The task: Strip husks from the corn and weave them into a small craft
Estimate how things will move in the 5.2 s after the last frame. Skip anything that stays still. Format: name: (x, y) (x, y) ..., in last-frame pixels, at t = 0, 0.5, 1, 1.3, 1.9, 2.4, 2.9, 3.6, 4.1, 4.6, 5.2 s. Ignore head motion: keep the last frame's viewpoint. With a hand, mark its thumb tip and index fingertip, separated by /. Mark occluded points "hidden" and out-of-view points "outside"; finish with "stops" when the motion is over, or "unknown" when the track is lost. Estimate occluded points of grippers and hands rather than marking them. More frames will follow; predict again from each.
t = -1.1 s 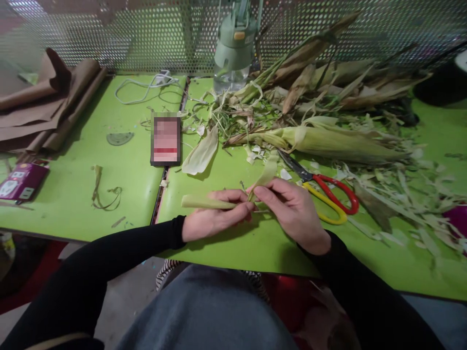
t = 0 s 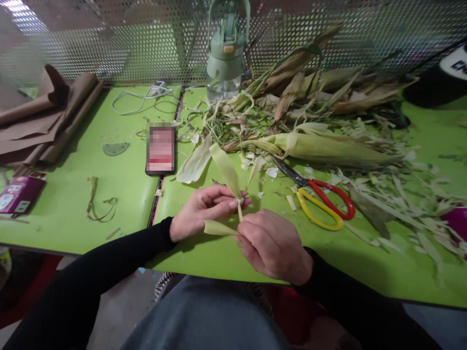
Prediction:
knotted pale green corn husk craft: (240, 203) (247, 207) (233, 194) (232, 201) (236, 189) (237, 199) (237, 192) (237, 200) (236, 196) (242, 206) (236, 200)
left hand: (239, 205)/(240, 201) (246, 204)/(246, 203) (243, 196)/(239, 195) (247, 201)/(237, 203) (243, 194)/(237, 191) (244, 204)/(246, 198) (235, 196)/(245, 191) (238, 202)/(239, 203) (241, 196)/(240, 216) (242, 206)/(237, 218) (242, 203)/(233, 213)
right hand: (235, 231)/(234, 233) (225, 242)/(219, 238) (256, 191)/(243, 191) (260, 188)/(249, 201) (226, 208)/(227, 215) (226, 220)/(235, 235) (248, 200)/(251, 197) (242, 206)/(243, 216) (260, 201)/(248, 203) (252, 208)/(250, 217) (247, 207)/(245, 211)

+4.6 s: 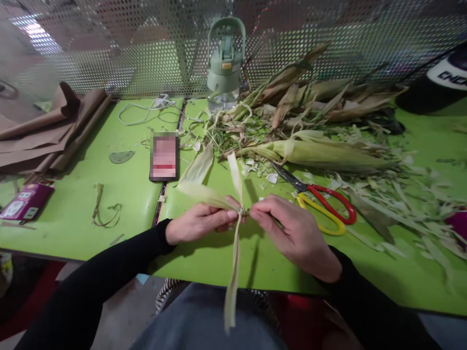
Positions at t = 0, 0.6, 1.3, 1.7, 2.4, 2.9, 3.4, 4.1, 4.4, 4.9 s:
knotted pale green corn husk craft: (242, 211) (237, 205) (235, 198) (233, 201) (236, 202) (239, 207) (231, 206) (231, 197) (230, 205) (232, 209)
left hand: (242, 211)/(238, 223) (242, 207)/(234, 218) (239, 202)/(241, 210) (234, 207)/(233, 218) (239, 207)/(238, 206) (245, 215)/(234, 216) (232, 212)/(226, 213) (237, 202)/(228, 203) (241, 213)/(232, 212) (239, 226)/(229, 221)
right hand: (252, 212)/(251, 221) (247, 211)/(245, 215) (237, 224)/(221, 225) (240, 230)/(225, 229) (244, 201)/(244, 206) (240, 199)/(244, 203) (238, 208)/(237, 209) (247, 199)/(241, 192) (240, 210)/(230, 205) (241, 215)/(226, 211)

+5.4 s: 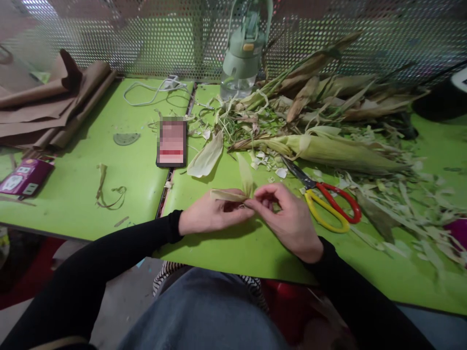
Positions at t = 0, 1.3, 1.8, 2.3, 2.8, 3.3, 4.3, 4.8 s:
left hand: (254, 211)/(246, 214) (255, 204)/(251, 223) (246, 193)/(249, 212) (253, 204)/(255, 204) (253, 204)/(255, 204) (253, 204)/(254, 201) (252, 207)/(251, 200) (253, 206)/(249, 200)
right hand: (246, 199)/(250, 195) (259, 201)/(244, 201) (252, 210)/(244, 204) (258, 203)/(253, 204) (261, 208)/(255, 209) (259, 204)/(253, 206) (255, 202)/(252, 201) (256, 201)/(249, 199)

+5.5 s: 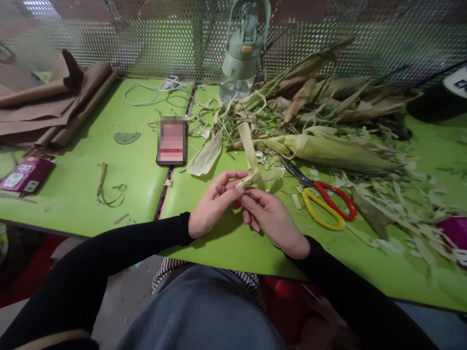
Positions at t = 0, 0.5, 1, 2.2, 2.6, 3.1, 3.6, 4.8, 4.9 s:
knotted pale green corn husk craft: (250, 180) (252, 188) (246, 181) (249, 215) (257, 219) (254, 202) (246, 193) stops
left hand: (250, 185)/(246, 178) (254, 198)/(247, 185) (251, 184)/(247, 177) (266, 217)/(252, 224) (272, 230)/(257, 239) (264, 202)/(259, 215) (259, 199)/(253, 198) (250, 195)/(253, 192) (248, 195)/(253, 192)
right hand: (237, 193)/(232, 200) (236, 201)/(244, 213) (233, 210)/(242, 223) (261, 185)/(253, 185) (250, 191)/(257, 204) (257, 194)/(257, 198) (254, 197)/(257, 206) (240, 214)/(247, 228) (262, 194)/(259, 206)

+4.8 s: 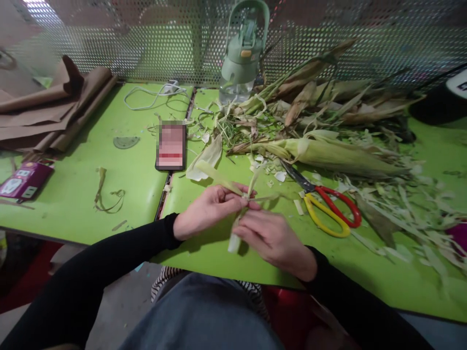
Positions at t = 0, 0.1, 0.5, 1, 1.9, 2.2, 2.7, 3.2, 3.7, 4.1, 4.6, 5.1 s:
knotted pale green corn husk craft: (247, 197) (248, 199) (260, 214) (252, 201) (249, 205) (254, 200) (248, 212) (251, 200) (254, 204) (257, 217) (253, 206) (249, 203)
left hand: (251, 201)/(254, 198) (249, 201)/(254, 198) (266, 218)/(266, 224) (254, 205)/(262, 203) (254, 211)/(249, 207) (257, 205)/(249, 198) (258, 222)/(254, 216) (253, 204)/(245, 195) (249, 202)/(242, 219) (252, 215)/(232, 230) (249, 209)/(237, 223) (253, 203)/(249, 201)
right hand: (240, 221)/(248, 235) (263, 200)/(260, 212) (259, 198)/(261, 206) (265, 195)/(265, 201) (260, 201)/(275, 221) (258, 196)/(262, 214) (252, 212)/(268, 230) (250, 206)/(250, 200) (245, 210)/(249, 204) (247, 219)/(251, 219) (253, 209)/(256, 203) (257, 192)/(252, 192)

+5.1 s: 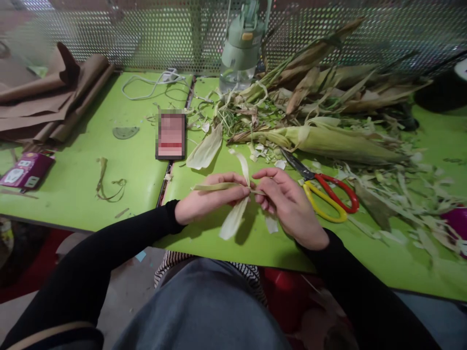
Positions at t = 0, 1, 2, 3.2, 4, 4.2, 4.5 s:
knotted pale green corn husk craft: (249, 190) (251, 202) (236, 168) (248, 178) (250, 188) (245, 178) (242, 181)
left hand: (253, 190)/(249, 188) (253, 208)/(253, 197) (241, 172)/(243, 165) (247, 172)/(246, 184) (253, 195)/(251, 189) (250, 185)/(244, 175) (243, 184)/(242, 179)
right hand: (257, 179)/(252, 180) (259, 196)/(260, 187) (243, 199)/(234, 195) (248, 200)/(233, 194) (255, 180)/(256, 186) (251, 184)/(248, 191) (242, 196)/(241, 195)

